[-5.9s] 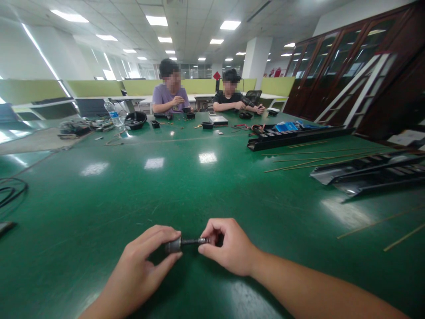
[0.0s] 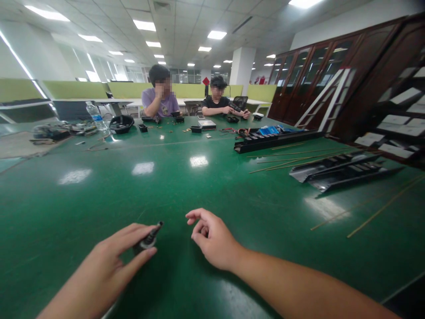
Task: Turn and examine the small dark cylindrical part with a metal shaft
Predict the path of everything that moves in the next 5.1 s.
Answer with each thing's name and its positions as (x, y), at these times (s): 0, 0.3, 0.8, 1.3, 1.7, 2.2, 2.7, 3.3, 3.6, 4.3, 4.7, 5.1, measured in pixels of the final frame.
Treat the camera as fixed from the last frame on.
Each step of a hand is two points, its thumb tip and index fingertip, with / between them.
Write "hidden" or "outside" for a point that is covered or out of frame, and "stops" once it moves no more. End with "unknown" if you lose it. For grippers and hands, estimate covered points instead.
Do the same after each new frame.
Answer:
small dark cylindrical part with metal shaft: (149, 240) (174, 247) (177, 252) (179, 252) (179, 254) (178, 253) (178, 254) (177, 254) (176, 253) stops
left hand: (161, 249)/(166, 230) (177, 252)/(182, 232) (176, 257)/(177, 248) (177, 259)/(180, 247) (178, 259)/(182, 248) (177, 259)/(180, 248) (176, 259)/(180, 248) (175, 260)/(179, 248) (175, 258)/(179, 247) (173, 260)/(177, 248) stops
right hand: (197, 237)/(185, 221) (205, 241)/(185, 223) (190, 259)/(183, 246) (188, 259)/(184, 253) (186, 259)/(186, 253) (185, 258)/(186, 254) (182, 259)/(187, 254) (184, 257)/(187, 253) stops

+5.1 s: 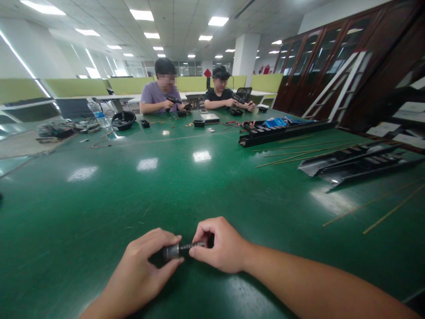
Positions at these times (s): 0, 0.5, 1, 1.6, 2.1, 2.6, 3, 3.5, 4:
small dark cylindrical part with metal shaft: (180, 251) (179, 250) (178, 250) (177, 249) (174, 249) (173, 249) (172, 246) stops
left hand: (178, 256)/(181, 244) (176, 256)/(180, 243) (175, 255)/(179, 243) (174, 255)/(179, 243) (172, 255)/(177, 242) (170, 253)/(176, 240) (169, 254)/(173, 240) stops

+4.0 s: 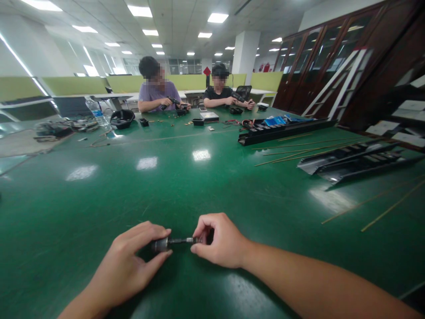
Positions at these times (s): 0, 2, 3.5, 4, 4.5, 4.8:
small dark cylindrical part with metal shaft: (170, 243) hidden hidden hidden hidden (174, 273)
left hand: (167, 249)/(171, 237) (196, 288)/(222, 277) unknown
right hand: (194, 250)/(196, 245) (198, 318)/(194, 281) (192, 318)/(181, 286) outside/(181, 286) (185, 289)/(186, 266) (187, 298)/(186, 270)

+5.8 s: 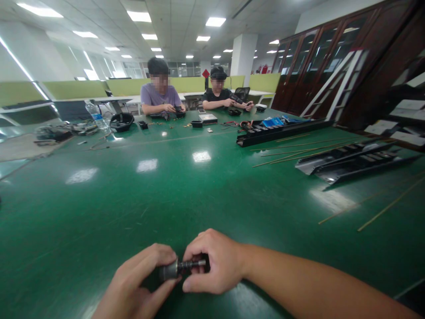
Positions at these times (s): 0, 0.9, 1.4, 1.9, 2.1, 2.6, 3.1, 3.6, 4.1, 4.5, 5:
small dark cylindrical part with metal shaft: (177, 269) (180, 273) (180, 273) (179, 272) (179, 272) (178, 272) (176, 270) (175, 269) (173, 268) (172, 267) (169, 263)
left hand: (174, 276)/(174, 267) (177, 278)/(177, 275) (177, 278)/(176, 275) (175, 278)/(175, 273) (175, 277)/(174, 274) (173, 276)/(173, 273) (171, 276)/(172, 271) (170, 276)/(170, 272) (170, 275)/(170, 271) (168, 275)/(167, 269) (165, 272)/(162, 264)
right hand: (183, 297)/(189, 278) (184, 282)/(187, 278) (184, 282)/(186, 277) (184, 280)/(188, 276) (185, 280)/(188, 277) (185, 279)/(188, 277) (185, 278)/(189, 275) (185, 277)/(188, 275) (186, 276)/(188, 274) (187, 275)/(190, 273) (183, 271)/(191, 271)

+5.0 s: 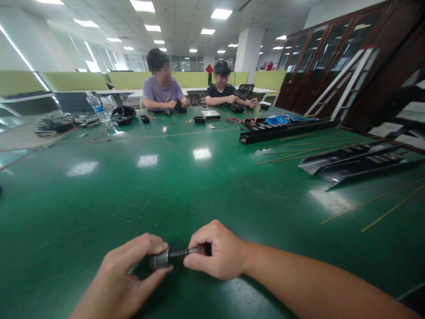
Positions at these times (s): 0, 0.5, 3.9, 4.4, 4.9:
right hand: (184, 265)/(192, 265) (184, 260)/(194, 263) outside/(171, 304) outside/(172, 307) (181, 293)/(191, 270)

